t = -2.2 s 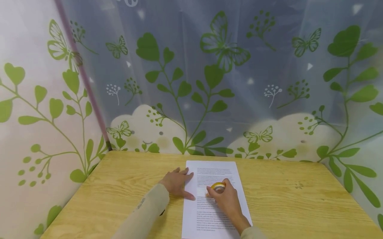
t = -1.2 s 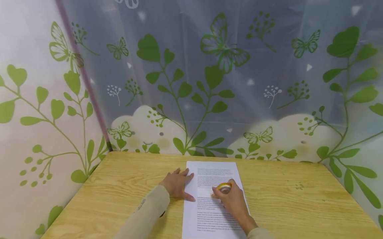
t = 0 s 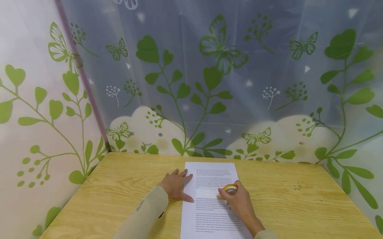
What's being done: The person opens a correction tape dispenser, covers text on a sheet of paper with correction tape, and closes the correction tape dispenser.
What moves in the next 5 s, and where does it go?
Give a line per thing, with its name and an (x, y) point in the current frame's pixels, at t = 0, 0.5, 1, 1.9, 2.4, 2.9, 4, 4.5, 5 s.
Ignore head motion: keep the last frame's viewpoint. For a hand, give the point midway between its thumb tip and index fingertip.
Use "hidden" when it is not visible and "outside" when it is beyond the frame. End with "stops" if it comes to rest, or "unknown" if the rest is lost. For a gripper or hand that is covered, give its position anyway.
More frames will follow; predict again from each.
yellow correction tape dispenser: (229, 191) (232, 191) (235, 190) (241, 190) (243, 190) (245, 190) (249, 190) (253, 191) (249, 191)
right hand: (222, 186) (225, 186) (227, 186) (232, 186) (234, 185) (236, 185) (240, 185) (246, 182) (239, 185)

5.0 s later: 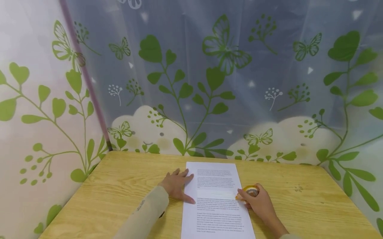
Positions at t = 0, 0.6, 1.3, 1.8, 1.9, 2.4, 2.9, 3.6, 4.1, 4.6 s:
yellow correction tape dispenser: (250, 192) (250, 191) (250, 192) (249, 191) (250, 191) (256, 190) (240, 189) (210, 190) stops
right hand: (240, 185) (242, 186) (240, 186) (241, 186) (241, 186) (249, 180) (233, 179) (205, 183) stops

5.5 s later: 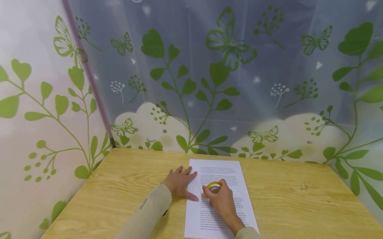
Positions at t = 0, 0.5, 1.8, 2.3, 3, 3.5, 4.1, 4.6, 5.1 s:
yellow correction tape dispenser: (213, 188) (216, 188) (222, 189) (225, 190) (229, 189) (232, 189) (236, 190) (239, 190) (241, 190)
right hand: (208, 182) (210, 183) (215, 185) (219, 185) (222, 185) (224, 186) (229, 186) (231, 185) (233, 186)

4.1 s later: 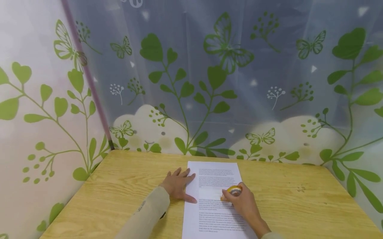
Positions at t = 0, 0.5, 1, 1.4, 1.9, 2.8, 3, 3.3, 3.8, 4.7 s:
yellow correction tape dispenser: (233, 192) (237, 191) (239, 192) (241, 191) stops
right hand: (226, 187) (229, 187) (230, 187) (232, 187) stops

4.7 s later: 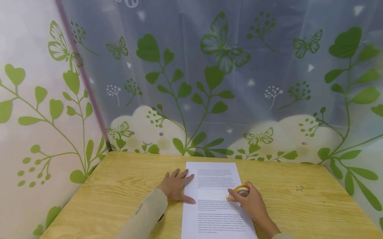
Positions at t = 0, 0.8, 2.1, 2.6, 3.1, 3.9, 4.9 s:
yellow correction tape dispenser: (241, 191) (242, 191) (244, 192) (245, 191) (248, 191) (258, 189) (211, 191)
right hand: (232, 186) (234, 187) (234, 186) (237, 186) (239, 187) (251, 180) (205, 184)

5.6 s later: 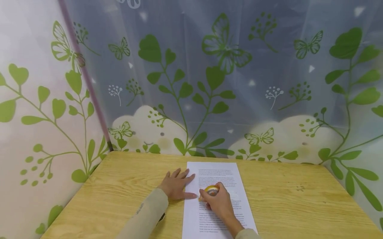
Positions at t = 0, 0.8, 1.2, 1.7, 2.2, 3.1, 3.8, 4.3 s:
yellow correction tape dispenser: (211, 192) (211, 192) (213, 191) (212, 192) (215, 192) (224, 191) (229, 192) (234, 193)
right hand: (205, 184) (206, 186) (208, 185) (206, 186) (209, 187) (217, 187) (221, 188) (228, 189)

